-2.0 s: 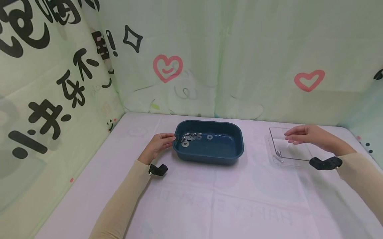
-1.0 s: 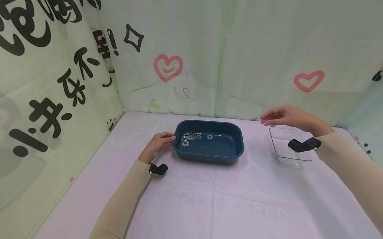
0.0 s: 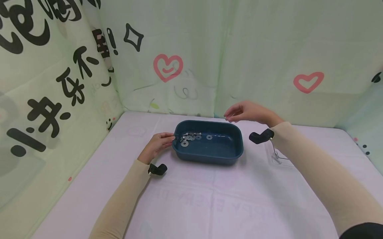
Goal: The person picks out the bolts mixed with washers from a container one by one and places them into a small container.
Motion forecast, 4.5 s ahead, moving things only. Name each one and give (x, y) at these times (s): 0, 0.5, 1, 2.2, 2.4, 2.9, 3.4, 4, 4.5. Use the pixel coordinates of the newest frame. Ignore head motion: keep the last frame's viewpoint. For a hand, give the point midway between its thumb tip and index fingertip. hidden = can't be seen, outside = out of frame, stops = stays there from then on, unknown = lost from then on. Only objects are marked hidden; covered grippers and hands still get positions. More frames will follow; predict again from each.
right hand: (231, 119) (214, 121) (201, 126) (192, 136) (192, 136) (191, 137) (189, 137) stops

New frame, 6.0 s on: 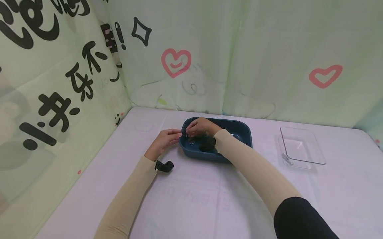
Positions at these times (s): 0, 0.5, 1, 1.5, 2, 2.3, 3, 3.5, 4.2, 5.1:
short silver bolt: hidden hidden (191, 131) (197, 131) (206, 134) (215, 135) (235, 130) (247, 130) (268, 130) (294, 136)
right hand: (192, 131) (194, 130) (197, 129) (203, 130) (212, 134) (219, 135) (239, 128) (250, 129) (271, 128) (296, 134)

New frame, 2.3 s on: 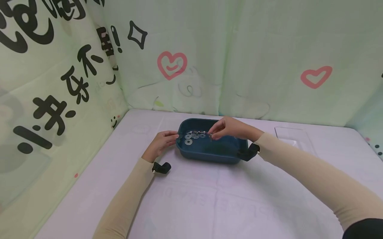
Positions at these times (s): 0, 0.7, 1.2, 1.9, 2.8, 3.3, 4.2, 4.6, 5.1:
short silver bolt: (211, 136) (231, 131) (242, 131) (263, 130) (288, 135) (297, 137) (299, 139) (296, 140) (283, 151)
right hand: (215, 136) (235, 129) (245, 129) (266, 128) (290, 134) (298, 135) (300, 136) (296, 137) (295, 138)

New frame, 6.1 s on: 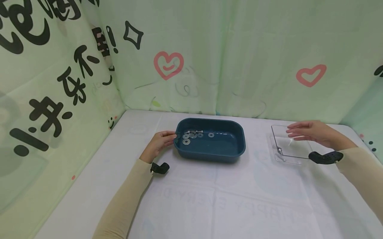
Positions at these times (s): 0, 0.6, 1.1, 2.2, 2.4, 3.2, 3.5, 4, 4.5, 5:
right hand: (290, 130) (283, 121) (265, 115) (226, 118) (220, 120) (204, 127) (198, 129) (195, 131) (194, 131) (191, 132)

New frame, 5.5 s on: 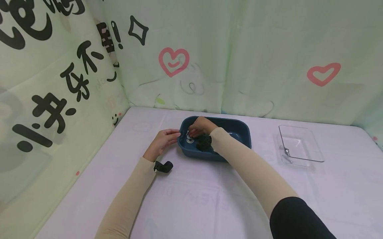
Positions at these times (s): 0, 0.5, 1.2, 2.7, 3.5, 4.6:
right hand: (194, 131) (194, 132) (194, 132) (190, 131) (191, 130) (207, 135)

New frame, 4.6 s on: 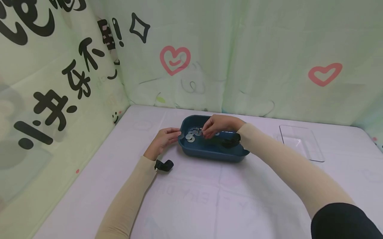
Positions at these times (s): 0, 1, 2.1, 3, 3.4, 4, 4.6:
short silver bolt: (202, 132) (230, 122) (286, 118) (310, 131) (313, 135) (314, 139) (297, 161)
right hand: (208, 134) (234, 120) (287, 119) (312, 134) (315, 135) (316, 138) (317, 138)

